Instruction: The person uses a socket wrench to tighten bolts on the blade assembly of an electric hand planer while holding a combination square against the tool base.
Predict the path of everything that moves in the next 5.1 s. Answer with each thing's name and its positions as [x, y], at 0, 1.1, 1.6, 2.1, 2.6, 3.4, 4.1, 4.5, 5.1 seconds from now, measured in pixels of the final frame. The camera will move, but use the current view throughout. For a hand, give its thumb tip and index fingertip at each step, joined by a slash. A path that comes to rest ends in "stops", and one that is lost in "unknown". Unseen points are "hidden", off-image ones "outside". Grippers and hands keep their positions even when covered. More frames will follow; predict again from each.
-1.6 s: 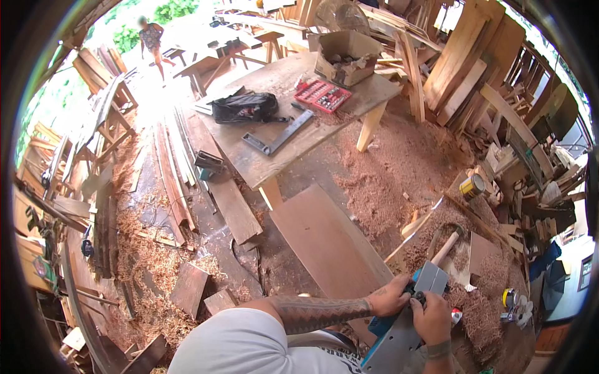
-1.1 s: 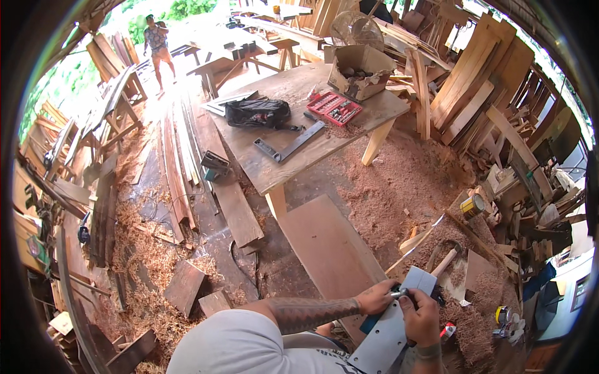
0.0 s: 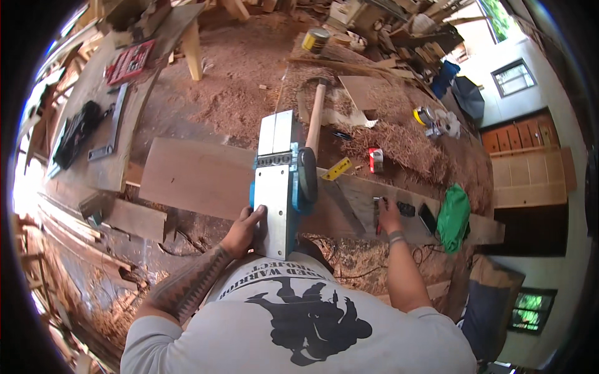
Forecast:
steel try square with yellow handle: [341, 193] hidden [291, 192] [261, 225] [264, 201] [271, 209] [276, 211] [274, 215] [275, 217]
left hand: [262, 206]/[261, 207] [234, 231]/[230, 231] [233, 265]/[276, 210] [238, 290]/[248, 249] [274, 249]/[267, 226] [275, 257]/[273, 234] [281, 266]/[278, 247] [274, 257]/[274, 244] [277, 262]/[279, 251]
right hand: [380, 200]/[384, 196] [351, 174]/[358, 170] [314, 217]/[310, 186] [283, 230]/[277, 188] [308, 153]/[305, 145] [301, 156]/[302, 147] [303, 165]/[303, 147] stops

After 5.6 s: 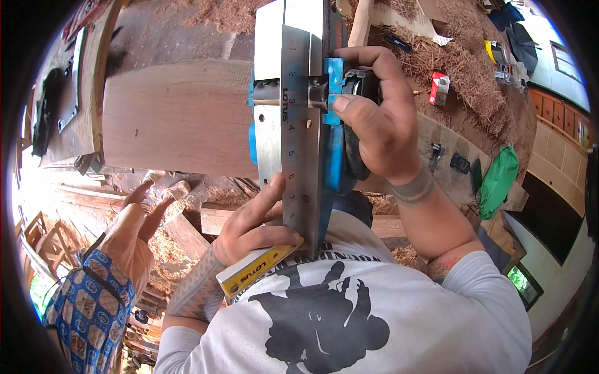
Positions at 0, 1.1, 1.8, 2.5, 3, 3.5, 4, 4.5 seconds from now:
steel try square with yellow handle: [293, 166] [297, 166] [298, 166] [301, 166] [311, 166] [311, 167] stops
right hand: [338, 102]/[340, 65] [343, 99]/[344, 65] [344, 103]/[343, 67] [338, 99]/[338, 71] [355, 104]/[347, 69] [351, 98]/[345, 70] [349, 95]/[346, 70] [348, 101]/[344, 72]

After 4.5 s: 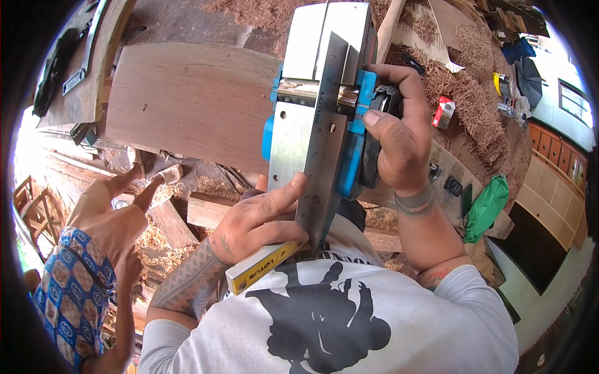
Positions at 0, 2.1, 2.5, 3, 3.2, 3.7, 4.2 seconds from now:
blue electric hand planer: [318, 120] [317, 120] [318, 119] [329, 129] [331, 131] [317, 140] [318, 119]
steel try square with yellow handle: [314, 166] [309, 168] [303, 166] [257, 165] [258, 165] [313, 243] [396, 40]
left hand: [295, 237]/[299, 230] [291, 237]/[295, 227] [292, 238]/[293, 226] [269, 233]/[271, 202] [278, 239]/[273, 219] [307, 254]/[328, 246] [294, 165]/[308, 161]
right hand: [369, 112]/[368, 85] [370, 98]/[369, 79] [366, 95]/[368, 74] [351, 99]/[365, 73] [349, 98]/[361, 73] [368, 158]/[387, 147] [368, 92]/[386, 100]

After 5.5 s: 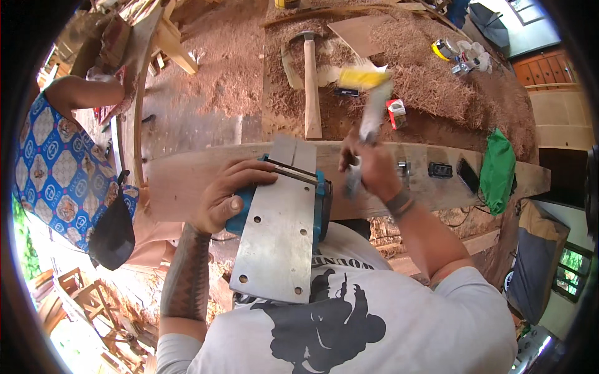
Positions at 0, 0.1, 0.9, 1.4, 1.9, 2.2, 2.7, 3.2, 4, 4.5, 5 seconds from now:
blue electric hand planer: [281, 215] [284, 216] [272, 210] [270, 211] [249, 209] [260, 196] [278, 202] stops
steel try square with yellow handle: [371, 120] [401, 97] [300, 78] [290, 82] [333, 117] [310, 105] [339, 115] [391, 81] [383, 134] [398, 125] [402, 141]
left hand: [240, 201]/[268, 175] [246, 204]/[270, 178] [228, 205]/[261, 179] [227, 202]/[260, 180] [195, 208]/[230, 180] [209, 202]/[242, 175] [242, 211]/[258, 181] [248, 217]/[258, 180] [258, 220]/[259, 178] stops
right hand: [347, 139]/[342, 152] [363, 110]/[350, 130] [281, 118]/[295, 138] [277, 119]/[292, 137] [312, 154]/[322, 157] [300, 143]/[307, 149] [317, 155]/[323, 162] [381, 107]/[357, 127] [331, 137]/[331, 153] [363, 124]/[338, 151] [318, 155]/[332, 156]

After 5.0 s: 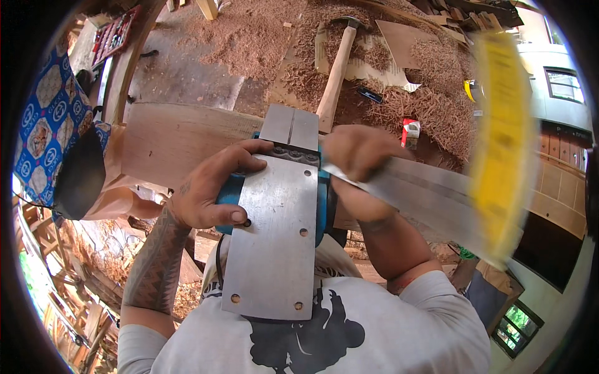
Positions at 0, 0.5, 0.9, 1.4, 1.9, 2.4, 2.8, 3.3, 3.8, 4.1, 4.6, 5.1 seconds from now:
blue electric hand planer: [277, 201] [274, 204] [267, 206] [264, 204] [268, 180] [273, 185] [272, 191] [272, 190] [264, 188] [267, 184] [259, 179] [260, 177]
steel try square with yellow handle: [440, 192] [412, 171] [369, 111] [358, 131] [366, 114] [361, 115] [366, 120] [370, 112] [375, 132] [395, 147] [339, 179] [326, 178]
left hand: [249, 221]/[258, 163] [243, 219]/[256, 165] [231, 204]/[245, 173] [225, 156]/[242, 163] [238, 133]/[251, 138] [257, 134]/[263, 147] [253, 142]/[259, 149] [250, 144]/[257, 146] [243, 153]/[221, 126] [250, 170]/[249, 134] [263, 215]/[247, 149] [266, 206]/[258, 146]
right hand: [346, 172]/[356, 174] [395, 152]/[351, 167] [347, 157]/[351, 168] [322, 158]/[332, 168] [326, 138]/[326, 141] [321, 156]/[320, 145] [314, 171]/[318, 156] [355, 133]/[353, 144] [373, 150]/[371, 156] [376, 168]/[377, 168] [342, 200]/[357, 193] [401, 211]/[410, 215]

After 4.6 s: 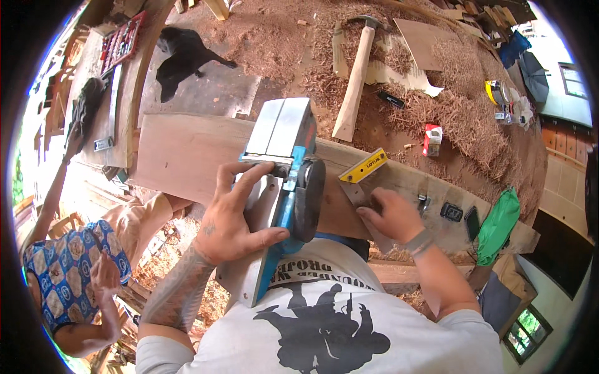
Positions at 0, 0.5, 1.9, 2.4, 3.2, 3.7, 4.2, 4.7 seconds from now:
steel try square with yellow handle: [360, 194] [348, 192] stops
ratchet socket wrench: [422, 205] [418, 221] [221, 206] [232, 171] [250, 140] [242, 147] [238, 151] [228, 146]
left hand: [284, 232]/[267, 166] [287, 223]/[278, 163] [292, 217]/[283, 158] [293, 215]/[286, 164] [293, 216]/[287, 162] [291, 217]/[287, 162] [291, 215]/[286, 163] [291, 219]/[282, 166]
right hand: [363, 209]/[378, 202] [420, 218]/[430, 222] [284, 164]/[294, 152] [282, 153]/[292, 141] [290, 130]/[299, 125] [289, 130]/[297, 121] [288, 132]/[297, 124] [284, 133]/[297, 122]

